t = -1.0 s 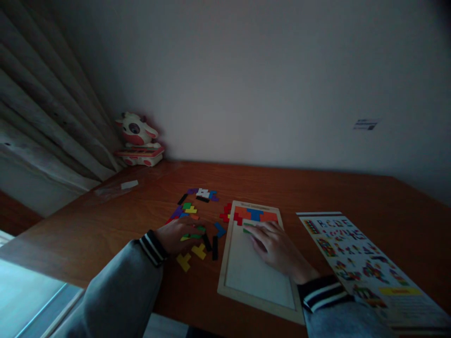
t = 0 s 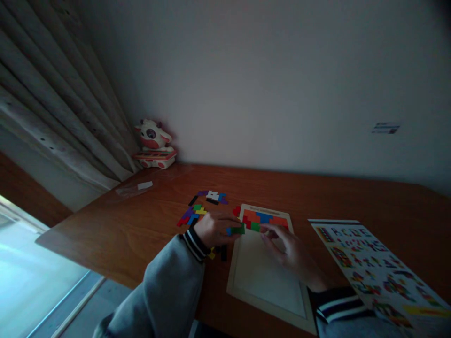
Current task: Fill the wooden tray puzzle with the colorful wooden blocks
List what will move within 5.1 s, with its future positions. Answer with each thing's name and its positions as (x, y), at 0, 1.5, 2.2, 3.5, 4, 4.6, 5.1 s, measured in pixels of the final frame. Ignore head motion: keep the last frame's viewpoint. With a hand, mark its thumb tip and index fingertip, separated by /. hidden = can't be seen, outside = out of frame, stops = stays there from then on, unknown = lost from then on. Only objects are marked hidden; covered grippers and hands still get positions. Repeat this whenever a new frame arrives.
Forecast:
green wooden block: (255, 226) (272, 232) stops
green wooden block: (237, 230) hidden hidden (257, 227) stops
left hand: (239, 235)/(242, 229) (265, 231)/(268, 227) (263, 227)/(265, 223) (256, 214)/(260, 209) (209, 215)/(212, 213) (214, 225)/(218, 216) (235, 222)/(238, 216)
right hand: (265, 238)/(260, 227) (281, 236)/(271, 223) (277, 235)/(269, 224) (286, 225)/(282, 217) (277, 234)/(269, 227) (277, 234)/(271, 226) (278, 232)/(273, 226)

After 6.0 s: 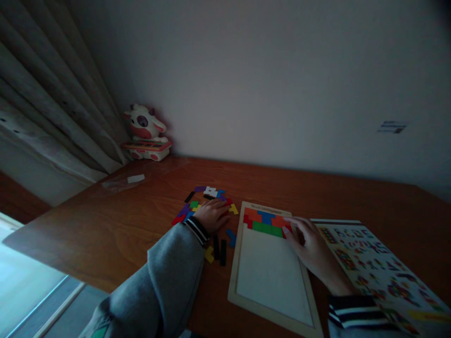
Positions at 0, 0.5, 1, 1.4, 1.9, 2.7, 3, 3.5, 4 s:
yellow T-shaped block: (233, 209) (233, 209) (233, 209) (233, 209) (234, 219) (223, 204) (221, 192) (243, 219) (249, 228)
yellow T-shaped block: (209, 254) (209, 254) (209, 254) (209, 254) (209, 254) (206, 250) (203, 251) (281, 228) (292, 239)
left hand: (230, 217)/(231, 209) (225, 212)/(230, 207) (227, 213)/(230, 208) (234, 222)/(236, 216) (232, 221)/(233, 217) (228, 208)/(224, 201) (222, 194)/(219, 193) (238, 220)/(242, 216) (243, 233)/(248, 230)
right hand: (286, 229)/(285, 220) (286, 229)/(284, 220) (286, 230)/(284, 219) (286, 230)/(284, 220) (285, 230)/(282, 221) (208, 259)/(205, 246) (208, 258)/(200, 245) (283, 236)/(280, 228) (300, 250)/(290, 241)

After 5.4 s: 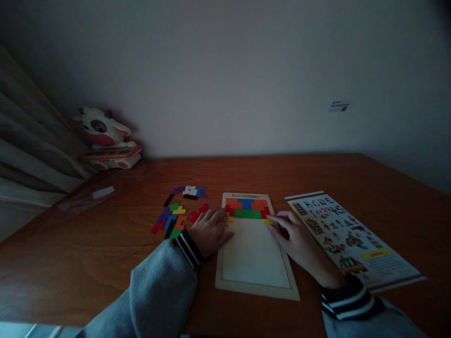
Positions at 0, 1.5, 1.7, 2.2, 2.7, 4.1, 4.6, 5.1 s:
left hand: (233, 233)/(230, 215) (196, 220)/(194, 204) (170, 218)/(169, 208) (169, 216)/(173, 211) (172, 219)/(174, 213) (188, 238)/(192, 227) (189, 259)/(194, 229) (198, 265)/(199, 223)

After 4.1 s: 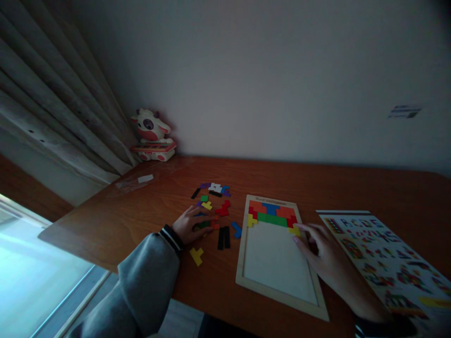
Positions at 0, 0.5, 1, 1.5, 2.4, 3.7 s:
black bar block: (221, 238) (221, 238) (221, 238) (221, 239) (251, 234) (248, 236)
black bar block: (227, 238) (227, 238) (227, 238) (228, 238) (259, 234) (300, 248)
left hand: (211, 229)/(216, 219) (212, 247)/(218, 222) (219, 255)/(223, 217) (230, 252)/(233, 229) (263, 249)/(262, 225) (248, 251)/(253, 241)
right hand: (297, 237)/(296, 227) (298, 237)/(296, 227) (297, 238)/(295, 227) (297, 236)/(295, 227) (271, 222)/(265, 218) (307, 266)/(295, 251)

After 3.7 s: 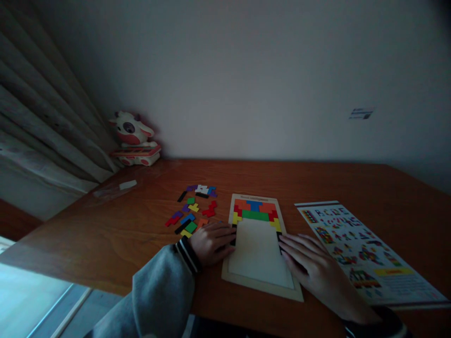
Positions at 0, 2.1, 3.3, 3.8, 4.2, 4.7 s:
black bar block: (183, 226) (183, 226) (179, 229) (175, 238) (177, 234) (175, 233)
black bar block: (202, 195) (202, 195) (202, 195) (202, 195) (202, 195) (198, 204)
left hand: (233, 249)/(238, 238) (177, 244)/(188, 232) (173, 244)/(189, 227) (177, 255)/(189, 226) (177, 248)/(187, 235) (175, 246)/(183, 232)

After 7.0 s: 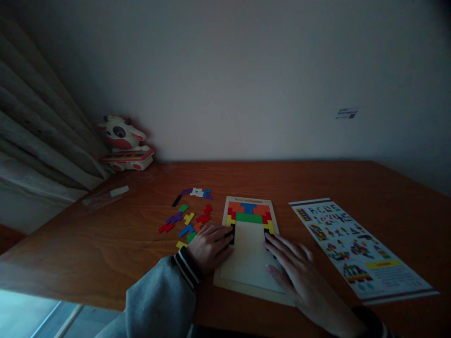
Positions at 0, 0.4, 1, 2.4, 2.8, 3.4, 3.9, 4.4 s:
purple wooden block: (209, 197) (209, 197) (209, 197) (209, 197) (209, 197) (209, 199) (206, 205) (205, 206)
left hand: (232, 249)/(235, 239) (231, 247)/(235, 237) (230, 247)/(235, 240) (189, 205)/(189, 198) (198, 222)/(201, 211) (204, 202)/(210, 195) (209, 206)/(212, 204) (210, 206)/(212, 200)
right hand: (270, 269)/(262, 246) (270, 269)/(263, 244) (273, 269)/(268, 243) (280, 266)/(278, 243) (280, 265)/(278, 242) (281, 264)/(277, 242) (283, 242)/(279, 224) (269, 204)/(270, 195)

